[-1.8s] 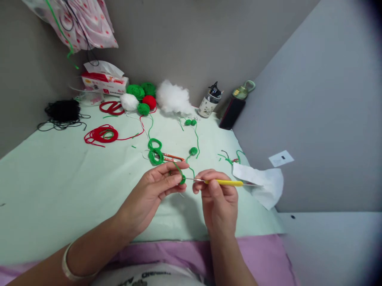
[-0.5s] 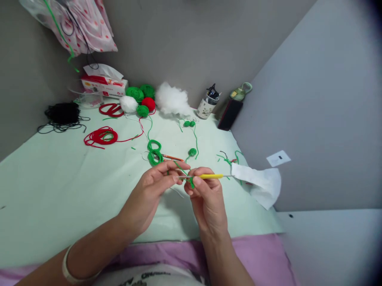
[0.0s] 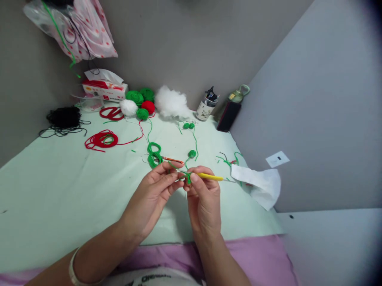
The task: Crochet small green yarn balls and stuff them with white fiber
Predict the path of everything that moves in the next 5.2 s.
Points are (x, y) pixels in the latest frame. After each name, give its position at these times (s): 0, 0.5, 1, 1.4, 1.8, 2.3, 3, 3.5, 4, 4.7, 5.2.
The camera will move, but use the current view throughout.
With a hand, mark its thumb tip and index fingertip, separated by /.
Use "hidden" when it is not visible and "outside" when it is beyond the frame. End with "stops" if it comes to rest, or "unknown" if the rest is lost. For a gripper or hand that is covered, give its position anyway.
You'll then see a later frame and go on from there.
yellow-handled crochet hook: (207, 176) (209, 179) (213, 186) (214, 184) (222, 178) (207, 226) (228, 194) (228, 184) (229, 186) (231, 218) (230, 189)
small green crochet piece with working yarn: (189, 179) (188, 180) (189, 179) (186, 178) (183, 182) (188, 182) (185, 184) (186, 189) (186, 189) (188, 188) (186, 185)
left hand: (180, 171)/(181, 166) (186, 174)/(185, 163) (193, 181)/(189, 168) (188, 179)/(187, 166) (184, 178)/(185, 165) (188, 179)/(188, 166) (184, 185)/(183, 165) (184, 185)/(184, 166) (183, 187)/(186, 167) (192, 187)/(189, 170) (186, 184)/(186, 168)
right hand: (190, 174)/(194, 173) (190, 175)/(195, 175) (191, 176)/(195, 178) (197, 177)/(191, 176) (211, 176)/(201, 178) (192, 196)/(182, 187) (210, 190)/(201, 183) (217, 180)/(206, 183) (216, 183)/(206, 184) (204, 202)/(199, 194) (214, 187)/(204, 186)

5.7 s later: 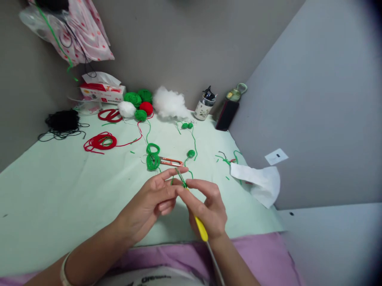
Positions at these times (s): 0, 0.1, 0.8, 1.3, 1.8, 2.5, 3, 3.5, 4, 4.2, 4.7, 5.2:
yellow-handled crochet hook: (201, 228) (210, 223) (216, 190) (215, 192) (220, 183) (221, 198) (223, 191) (212, 198) (218, 180) (219, 199) (212, 190) (219, 184)
left hand: (185, 183)/(187, 172) (185, 183)/(186, 172) (182, 182)/(181, 166) (184, 181)/(182, 162) (179, 179)/(183, 167) (179, 179)/(180, 166) (182, 179)/(185, 169) (181, 178)/(184, 170) (183, 180)/(187, 172) (182, 179)/(184, 167) stops
right hand: (186, 196)/(176, 190) (190, 196)/(182, 190) (198, 185)/(191, 183) (196, 186)/(188, 182) (205, 182)/(197, 182) (201, 192)/(192, 187) (203, 186)/(193, 183) (196, 187)/(188, 181) (208, 179)/(198, 180) (198, 191)/(188, 186) (198, 184)/(189, 183) (203, 183)/(195, 182)

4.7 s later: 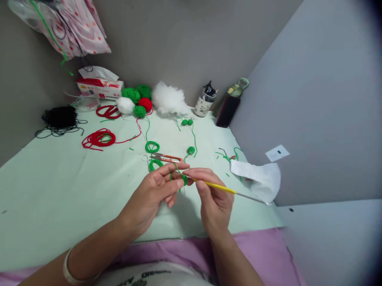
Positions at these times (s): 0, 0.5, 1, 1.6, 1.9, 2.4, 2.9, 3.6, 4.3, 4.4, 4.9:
yellow-handled crochet hook: (215, 186) (222, 180) (224, 187) (217, 191) (219, 193) (219, 178) (196, 225) (199, 218) (218, 187) (218, 185) (223, 183)
right hand: (200, 180)/(191, 179) (205, 179)/(197, 178) (207, 184)/(196, 180) (198, 183)/(189, 180) (200, 184)/(191, 180) (208, 176)/(198, 177) (188, 193)/(176, 188) (191, 189)/(181, 181) (202, 182)/(195, 180) (203, 181)/(195, 180) (213, 181)/(202, 182)

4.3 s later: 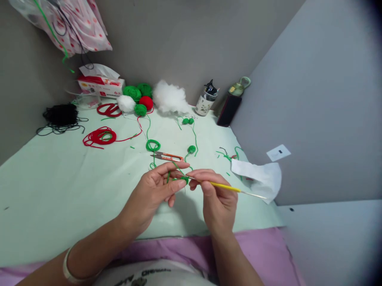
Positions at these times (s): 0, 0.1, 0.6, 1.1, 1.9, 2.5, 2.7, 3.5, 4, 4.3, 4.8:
yellow-handled crochet hook: (220, 186) (219, 183) (224, 182) (230, 203) (227, 207) (231, 193) (230, 193) (229, 192) (231, 197) (231, 200) (231, 210)
left hand: (190, 179)/(189, 166) (188, 178)/(188, 166) (186, 179)/(186, 166) (187, 181)/(187, 169) (183, 176)/(185, 161) (183, 176)/(181, 174) (184, 177)/(183, 175) stops
right hand: (203, 181)/(196, 179) (204, 180)/(197, 178) (214, 179)/(204, 181) (204, 193)/(195, 188) (207, 192)/(199, 186) (215, 186)/(204, 186) (213, 186)/(203, 185) (212, 186)/(205, 184) (210, 187)/(200, 186) (209, 190)/(200, 189) (206, 195)/(198, 189)

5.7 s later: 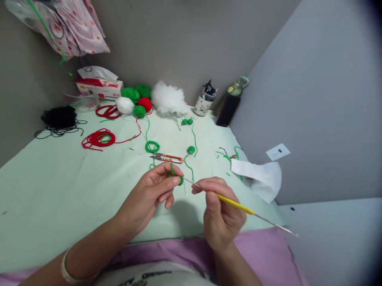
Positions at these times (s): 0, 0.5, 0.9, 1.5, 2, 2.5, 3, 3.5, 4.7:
yellow-handled crochet hook: (230, 202) (230, 203) (230, 205) (227, 187) (224, 187) (226, 190) (232, 205) (232, 205) (225, 204)
small green crochet piece with working yarn: (180, 180) (181, 182) (182, 182) (181, 186) (182, 181) (181, 182) (184, 185) (179, 181) (188, 184)
left hand: (184, 176)/(182, 176) (184, 177)/(182, 178) (185, 178)/(182, 179) (188, 185)/(184, 186) (185, 177)/(183, 178) (183, 176)/(181, 179) (185, 179)/(184, 179) (183, 175)/(180, 177) (191, 181)/(189, 173)
right hand: (209, 191)/(200, 188) (209, 192)/(199, 188) (207, 193)/(198, 189) (211, 184)/(203, 185) (214, 181)/(203, 180) (212, 184)/(201, 182) (211, 193)/(199, 190) (212, 192)/(200, 190) (202, 192)/(194, 185)

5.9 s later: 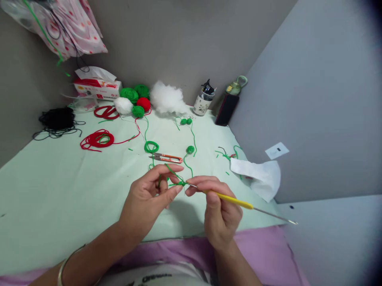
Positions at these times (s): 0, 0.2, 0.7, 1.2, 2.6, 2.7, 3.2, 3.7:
yellow-handled crochet hook: (228, 199) (227, 189) (226, 188) (219, 220) (219, 179) (218, 179) (198, 221) (221, 193)
left hand: (182, 185)/(181, 170) (185, 183)/(183, 167) (184, 183)/(183, 169) (178, 185)/(181, 172) (187, 189)/(192, 170) (187, 188)/(191, 170) (187, 177)/(188, 166) (184, 177)/(183, 160)
right hand: (211, 192)/(198, 190) (215, 185)/(202, 185) (212, 185)/(200, 186) (198, 200)/(184, 194) (214, 176)/(204, 183) (214, 177)/(203, 183) (189, 192)/(183, 182) (200, 186)/(192, 182)

